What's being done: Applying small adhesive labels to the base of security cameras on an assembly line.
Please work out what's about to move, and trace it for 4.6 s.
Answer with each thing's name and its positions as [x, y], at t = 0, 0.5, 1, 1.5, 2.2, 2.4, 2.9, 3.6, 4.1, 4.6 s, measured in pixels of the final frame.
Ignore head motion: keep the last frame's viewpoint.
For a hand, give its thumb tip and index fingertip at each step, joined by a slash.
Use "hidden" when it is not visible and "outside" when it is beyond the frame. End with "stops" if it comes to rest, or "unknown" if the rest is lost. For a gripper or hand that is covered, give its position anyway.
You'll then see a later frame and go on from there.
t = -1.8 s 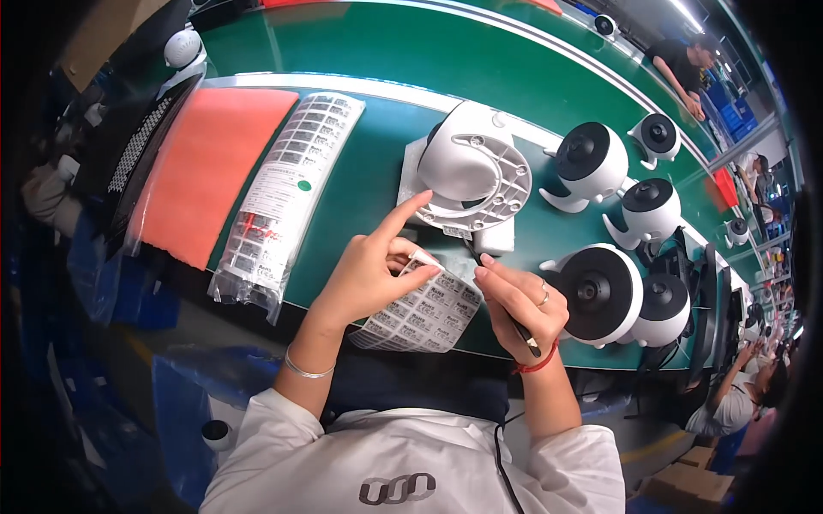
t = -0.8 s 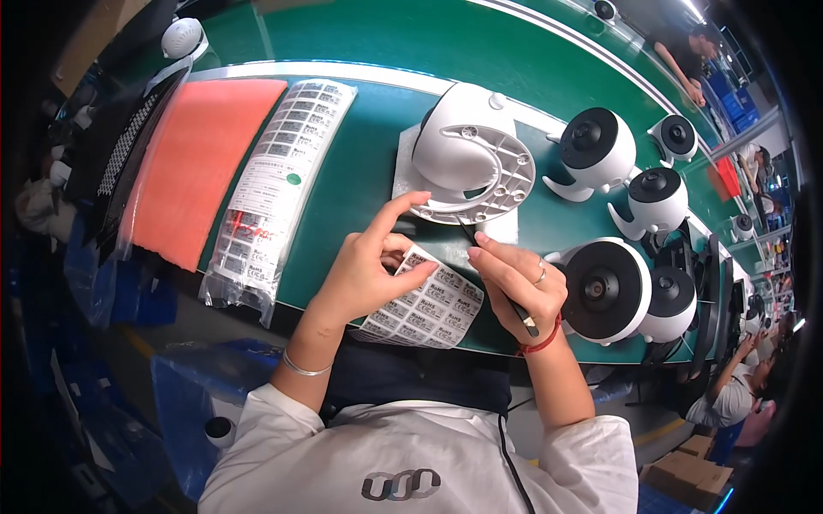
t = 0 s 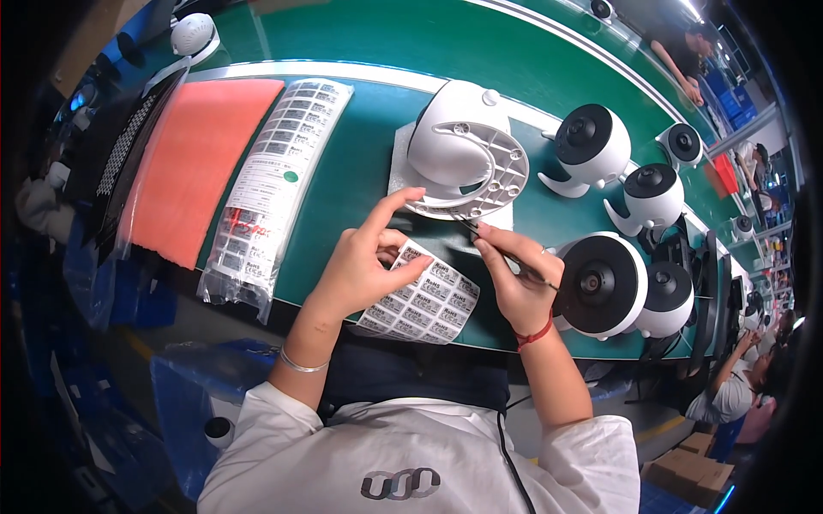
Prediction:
printed label sheet: [423, 301] [423, 300] [415, 303] [423, 302] [425, 308] [433, 309] [439, 312] [435, 315] [433, 311] [435, 347]
black tweezers: [507, 254] [487, 267] [475, 263] [512, 131] [456, 59] [449, 51] [254, 57] [344, 59] [500, 97] [483, 343]
white round security camera: [464, 149] [464, 149] [464, 149] [470, 148] [523, 26] [510, 29] [547, 46] stops
white round security camera: [194, 36] [194, 36] [194, 36] [194, 36] [194, 36] [194, 36] [223, 24] [334, 10] [452, 116] [459, 144]
left hand: [426, 261]/[416, 191] [428, 259]/[420, 191] [430, 263]/[427, 194] [432, 260]/[415, 188] [437, 273]/[427, 202] [443, 278]/[431, 201] [444, 293]/[438, 223] [445, 283]/[444, 223] [411, 279]/[413, 257] [403, 297]/[398, 280]
right hand: [479, 245]/[483, 233] [465, 245]/[469, 232] [459, 241]/[462, 227] [504, 141]/[512, 101] [477, 30]/[480, 36] [446, 49]/[464, 49] [247, 65]/[253, 52] [367, 31]/[377, 23] [496, 132]/[511, 111] [465, 340]/[469, 314]

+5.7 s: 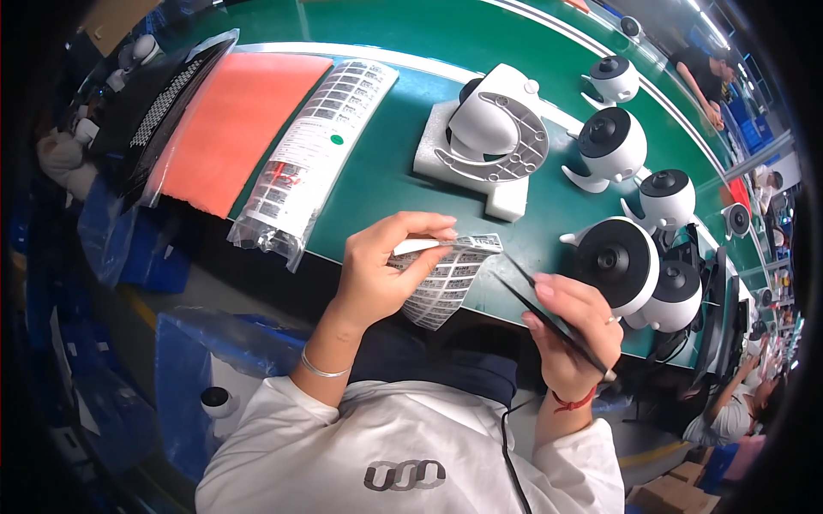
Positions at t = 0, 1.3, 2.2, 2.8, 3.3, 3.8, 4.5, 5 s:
printed label sheet: [445, 279] [415, 267] [413, 268] [417, 262] [423, 263] [425, 265] [429, 263] [437, 295]
black tweezers: [556, 319] [498, 248] [520, 223] [587, 258] [528, 60] hidden hidden [508, 54]
white round security camera: [495, 126] [495, 126] [495, 126] [495, 126] [509, 77] [550, 45] [617, 89] [617, 89]
white round security camera: [610, 145] [610, 145] [610, 145] [610, 145] [610, 145] [610, 145] [627, 124] [499, 143]
left hand: [440, 247]/[443, 222] [444, 223]/[448, 152] [443, 222]/[446, 149] [447, 217]/[431, 137] [453, 222]/[440, 154] [455, 232]/[442, 158] [454, 226]/[443, 164] [434, 285]/[431, 272]
right hand: [519, 311]/[538, 289] [488, 229]/[487, 205] [488, 212]/[498, 195] [541, 207]/[540, 182] [525, 91]/[542, 79] [521, 87]/[535, 78] [636, 146]/[636, 86] [509, 98]/[495, 78]

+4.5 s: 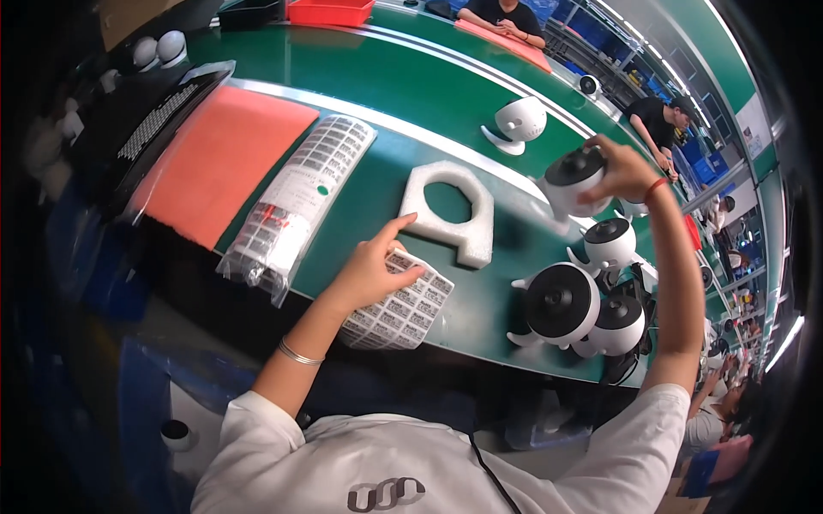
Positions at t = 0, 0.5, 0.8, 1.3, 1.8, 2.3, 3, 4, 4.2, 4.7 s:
printed label sheet: [399, 306] [409, 333] [420, 322] [433, 338] [417, 309] [405, 312] [429, 297] [401, 304] stops
black tweezers: hidden [476, 123] [535, 162] [502, 320] [513, 319] [521, 317] [553, 311] [498, 266] [494, 266] [509, 252]
white round security camera: [575, 182] [461, 201] [468, 181] stops
left hand: [422, 274]/[414, 219] [406, 324]/[403, 313] [418, 297]/[414, 288] [441, 308]/[437, 293] [424, 272]/[424, 261] [413, 268]/[412, 255] [433, 301]/[439, 270] [406, 306]/[406, 265] unknown
right hand: [582, 200]/[585, 148] [475, 163]/[462, 143] [507, 194]/[508, 170] [470, 316]/[476, 308] [510, 268]/[494, 281] [492, 318]/[501, 293] [523, 314]/[531, 295] [485, 268]/[481, 243] [483, 268]/[478, 244] [486, 260]/[492, 239]

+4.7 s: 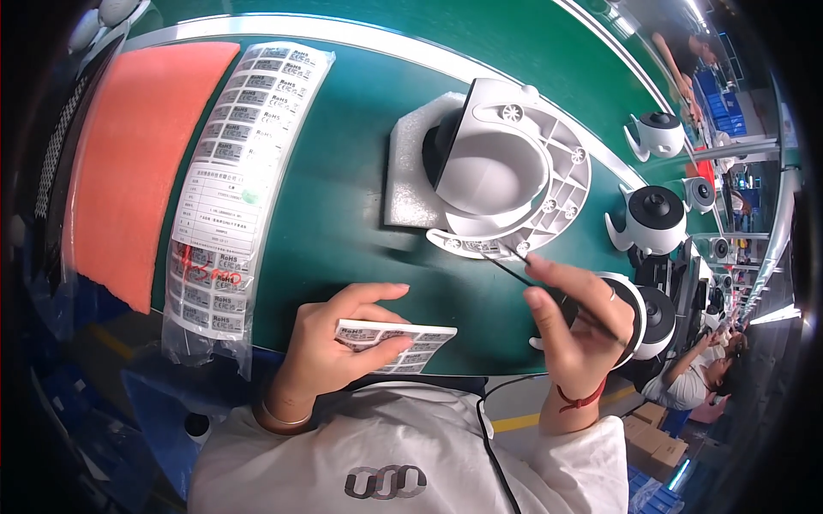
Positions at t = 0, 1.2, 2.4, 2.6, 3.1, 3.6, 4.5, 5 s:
printed label sheet: [399, 344] [399, 339] [391, 336] [383, 334] [378, 314] [357, 311] [399, 331] [388, 316]
black tweezers: [559, 296] hidden [532, 52] [591, 87] [669, 180] [509, 47] [600, 125] [631, 162]
white round security camera: [505, 168] [505, 168] [567, 35] stops
white round security camera: [655, 220] [655, 220] [655, 220] [655, 220] [657, 215] [518, 170] [506, 182] [506, 182]
white round security camera: [615, 315] [615, 315] [615, 315] [615, 315] [615, 315] [615, 315] [602, 321] [635, 239]
left hand: [406, 342]/[401, 290] [408, 330]/[403, 280] [393, 320]/[384, 272] [388, 316]/[379, 267] [378, 297]/[377, 246] [362, 289]/[354, 232] [410, 315]/[401, 255] [434, 283]/[395, 178]
right hand: [523, 295]/[538, 270] [665, 295]/[654, 283] [541, 69]/[552, 68] [587, 117]/[605, 102] [646, 214]/[682, 169] [535, 149]/[488, 76] [600, 375]/[629, 286] [602, 218]/[632, 139]

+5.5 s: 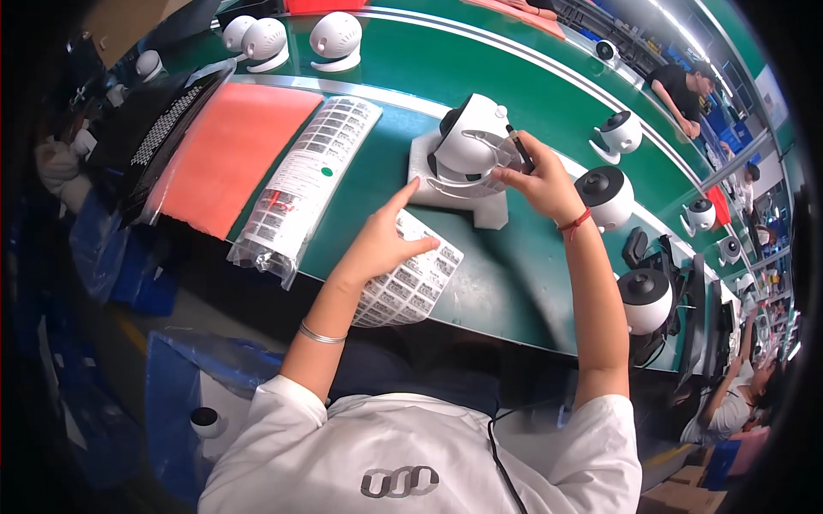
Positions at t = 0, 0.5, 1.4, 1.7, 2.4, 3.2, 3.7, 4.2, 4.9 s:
printed label sheet: [409, 276] [428, 284] [471, 299] [473, 294] [427, 301] [423, 299] [419, 301] [419, 305] [414, 300]
black tweezers: [519, 148] [531, 185] [550, 272] [543, 267] [430, 35] [519, 141] [579, 251] [614, 211] [486, 84]
white round security camera: [336, 39] [336, 39] [336, 39] [336, 39] [408, 45] [556, 53] [577, 241] [609, 213] [595, 219]
left hand: [435, 244]/[418, 184] [436, 262]/[419, 230] [458, 262]/[454, 250] [457, 252]/[457, 248] [426, 268]/[419, 262] [409, 265]/[403, 260] [402, 249]/[397, 247] [400, 256]/[395, 253] [388, 259]/[387, 254]
right hand: [494, 174]/[505, 152] [475, 273]/[481, 249] [502, 275]/[503, 261] [500, 256]/[502, 257] [418, 53]/[437, 29] [628, 200]/[650, 64] [573, 296]/[578, 210] [604, 253]/[619, 191] [468, 46]/[492, 23]

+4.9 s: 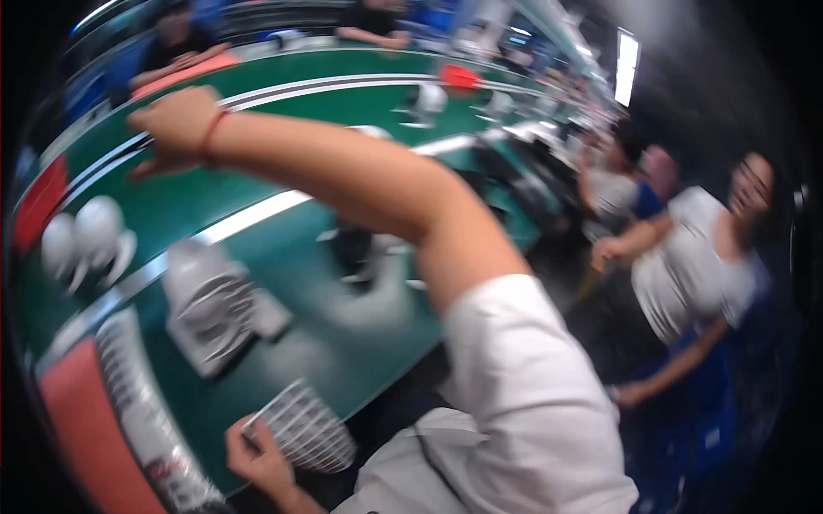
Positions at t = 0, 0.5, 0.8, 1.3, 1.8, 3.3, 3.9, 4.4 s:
printed label sheet: [305, 428] [302, 422] [302, 425] [291, 426] [302, 436] outside [378, 427] [309, 501]
black tweezers: [180, 198] [99, 205] [130, 219] [226, 255] [389, 300] [236, 371] [482, 351] [163, 152]
white round security camera: [102, 234] [104, 237] [111, 194] [347, 283] [370, 339] [360, 311] stops
white round security camera: [62, 247] [62, 247] [62, 247] [62, 247] [62, 247] [62, 247] [62, 247] [157, 182]
left hand: [256, 424]/[251, 421] [280, 418]/[269, 418] [273, 421]/[264, 422] [255, 411]/[251, 411] [262, 441]/[256, 436] [225, 464]/[230, 461] [333, 334]/[346, 316] [224, 434]/[237, 433]
right hand: [136, 187]/[144, 135] [114, 253]/[108, 188] [125, 206]/[125, 144] [425, 303]/[350, 173] [414, 336]/[342, 284] [418, 355]/[416, 321] [443, 361]/[442, 342] [166, 185]/[170, 133]

